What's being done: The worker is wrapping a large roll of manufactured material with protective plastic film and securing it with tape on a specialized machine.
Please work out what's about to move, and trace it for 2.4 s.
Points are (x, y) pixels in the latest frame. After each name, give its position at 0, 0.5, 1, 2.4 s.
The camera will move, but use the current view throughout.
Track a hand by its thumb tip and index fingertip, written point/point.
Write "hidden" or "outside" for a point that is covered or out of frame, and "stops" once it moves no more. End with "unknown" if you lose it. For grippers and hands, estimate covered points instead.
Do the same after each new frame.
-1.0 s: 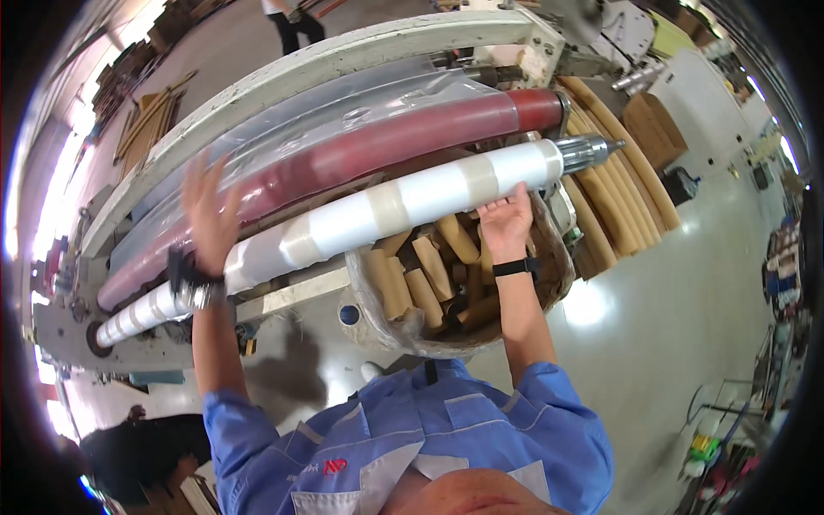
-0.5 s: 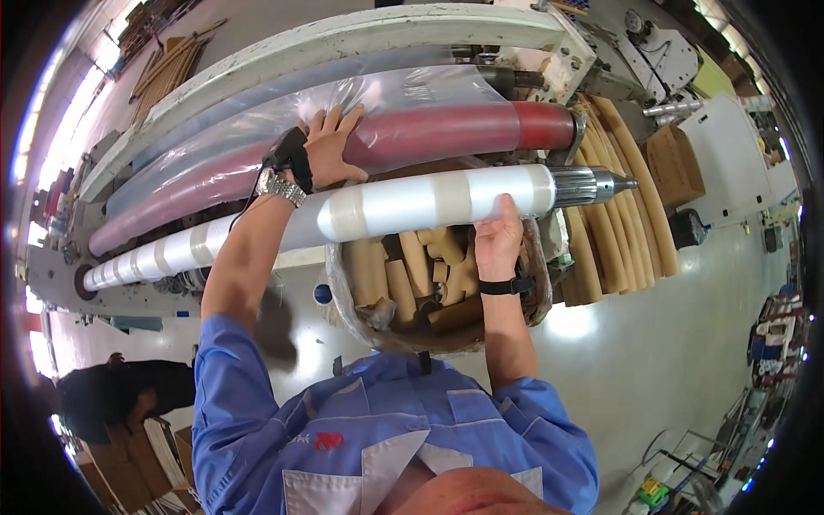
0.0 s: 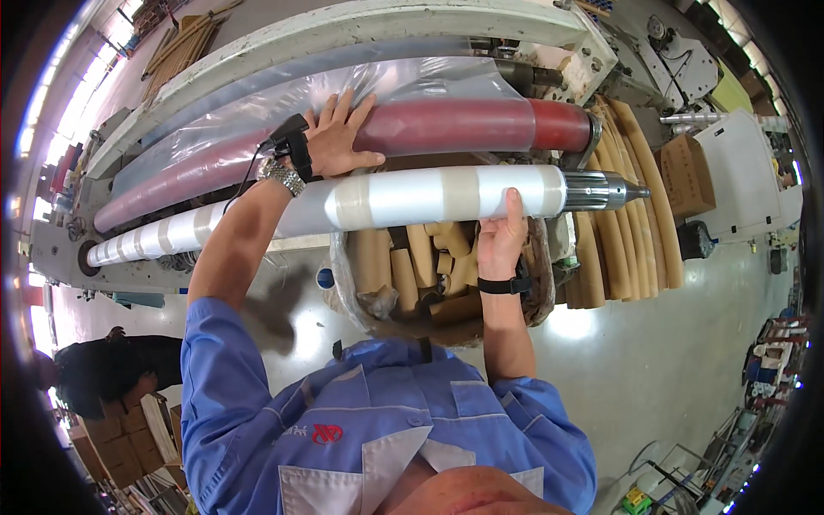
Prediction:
clear plastic film sheet: (332, 98) (314, 104) (223, 136) (130, 186)
long white roll with tape bands: (350, 202) (353, 196) (232, 208) (232, 208)
left hand: (376, 160)/(367, 100) (390, 164)/(381, 98) (291, 159)/(308, 132) (112, 239)/(116, 209)
right hand: (515, 194)/(513, 181) (498, 203)/(478, 199) (347, 90)/(365, 68) (150, 186)/(159, 161)

